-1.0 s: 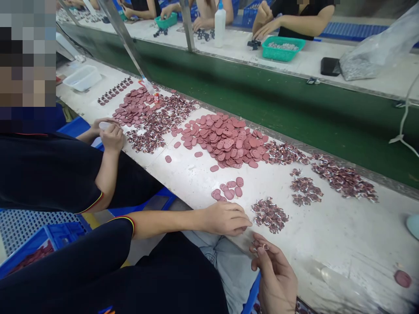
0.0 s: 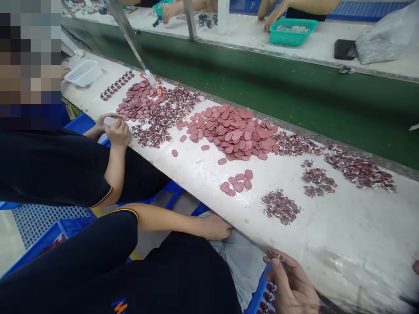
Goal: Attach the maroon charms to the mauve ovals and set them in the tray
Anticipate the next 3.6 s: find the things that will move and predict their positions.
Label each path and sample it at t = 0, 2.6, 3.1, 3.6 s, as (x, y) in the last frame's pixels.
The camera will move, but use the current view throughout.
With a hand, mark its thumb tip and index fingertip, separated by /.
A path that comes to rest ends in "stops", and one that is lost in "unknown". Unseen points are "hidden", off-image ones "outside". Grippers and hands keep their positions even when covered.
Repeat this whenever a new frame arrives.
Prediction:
left hand: (224, 234)/(222, 238) (269, 265)/(266, 259) (232, 200)/(236, 198) (227, 191)/(228, 187)
right hand: (271, 257)/(274, 252) (273, 267)/(278, 257) unknown

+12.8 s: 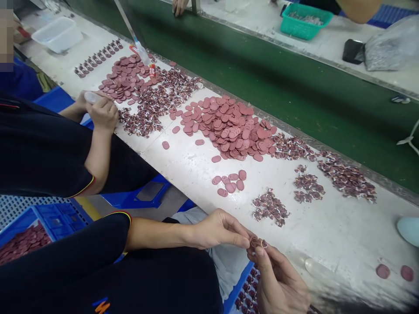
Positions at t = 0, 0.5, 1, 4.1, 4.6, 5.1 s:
mauve oval: (254, 248) outside outside hidden hidden hidden
maroon charm: (258, 244) outside outside hidden hidden hidden
mauve oval: (216, 180) (218, 178) (220, 177) (255, 233) (254, 231) (238, 207)
left hand: (251, 250)/(252, 245) (222, 186)/(225, 182) (219, 181)/(218, 174) (251, 231)/(261, 230) (251, 230)/(263, 230) (236, 207)/(243, 205)

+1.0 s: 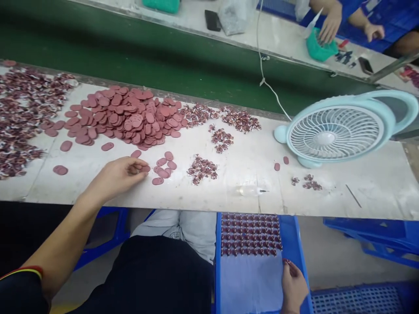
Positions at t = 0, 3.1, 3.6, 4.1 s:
mauve oval: (145, 168) (175, 195) (172, 194) (157, 184)
left hand: (147, 173)/(146, 168) (177, 196)/(190, 190) (174, 195)/(190, 189) (160, 185)/(172, 180)

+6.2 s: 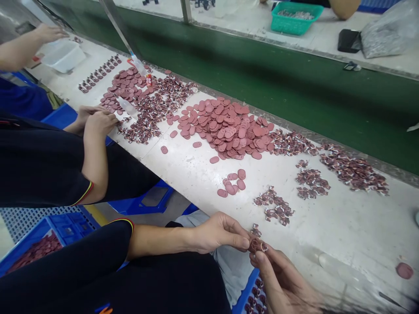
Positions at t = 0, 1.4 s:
mauve oval: (255, 248) outside
maroon charm: (259, 245) outside
left hand: (251, 248)/(249, 245) (225, 196)/(220, 189)
right hand: (257, 257)/(260, 244) outside

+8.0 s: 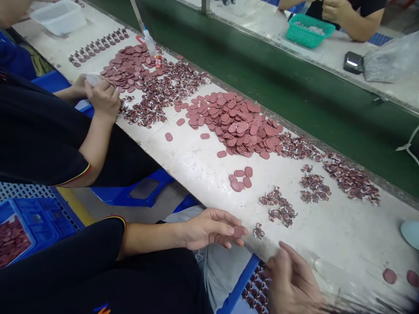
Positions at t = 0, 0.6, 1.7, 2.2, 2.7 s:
mauve oval: (239, 231) (248, 260) (256, 267) hidden hidden
maroon charm: (259, 231) (252, 258) (262, 265) hidden hidden
left hand: (237, 234)/(240, 227) (244, 261)/(247, 246) (255, 272)/(250, 261) (243, 197)/(251, 182) (241, 194)/(241, 196)

